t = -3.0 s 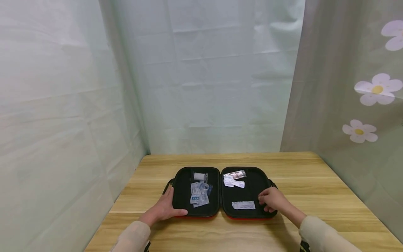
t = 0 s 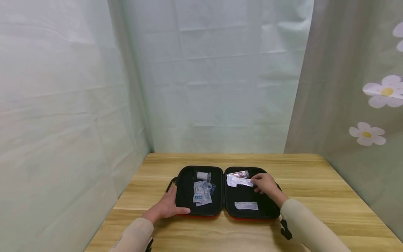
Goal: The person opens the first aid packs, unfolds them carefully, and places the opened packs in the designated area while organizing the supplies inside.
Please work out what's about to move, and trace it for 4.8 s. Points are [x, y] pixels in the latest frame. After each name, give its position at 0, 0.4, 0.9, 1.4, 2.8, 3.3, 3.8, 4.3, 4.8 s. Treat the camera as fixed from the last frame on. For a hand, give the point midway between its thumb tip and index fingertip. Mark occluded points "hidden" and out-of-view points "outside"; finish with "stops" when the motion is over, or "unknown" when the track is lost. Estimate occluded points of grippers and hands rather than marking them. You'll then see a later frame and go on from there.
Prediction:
long white bandage packet: [243, 181] [250, 182] [260, 185] [267, 188] [268, 193] [264, 194] [261, 194] [258, 195] [252, 196]
right hand: [245, 182] [252, 183] [263, 186] [270, 189] [271, 193] [266, 193] [263, 195] [261, 196] [256, 197]

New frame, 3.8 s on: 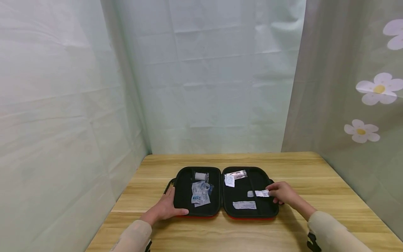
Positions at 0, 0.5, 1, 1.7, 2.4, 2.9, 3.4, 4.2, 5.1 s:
long white bandage packet: [259, 193] [256, 194] [250, 195] [247, 195] [245, 195] [243, 194] stops
right hand: [261, 194] [259, 195] [254, 196] [250, 196] [250, 196] [248, 191] [250, 191] [242, 180] [230, 179]

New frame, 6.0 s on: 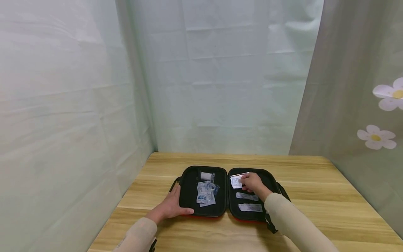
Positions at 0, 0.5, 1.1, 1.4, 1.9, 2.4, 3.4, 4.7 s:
small square white wipe packet: [237, 182] [243, 179] [254, 179] [258, 179] [265, 182] [267, 183] [261, 187] [255, 188]
right hand: [234, 181] [241, 178] [252, 178] [256, 180] [263, 182] [265, 184] [259, 187] [254, 188]

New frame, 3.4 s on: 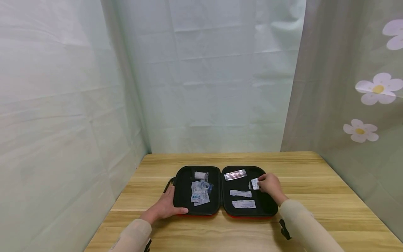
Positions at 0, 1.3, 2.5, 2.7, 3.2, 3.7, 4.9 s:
small square white wipe packet: [254, 184] [248, 185] [244, 186] stops
right hand: [253, 183] [248, 185] [246, 182] [246, 182] [245, 178] [240, 173] [239, 176]

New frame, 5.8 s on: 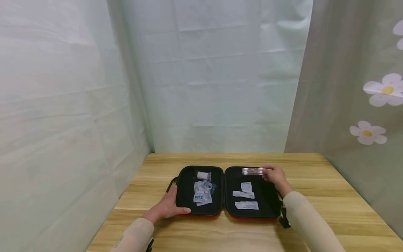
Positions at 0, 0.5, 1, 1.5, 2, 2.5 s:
clear pack of cotton swabs: [254, 171] [266, 174] [264, 176] [257, 176] [253, 175] hidden
right hand: [257, 170] [270, 173] [266, 175] [260, 175] [256, 175] unknown

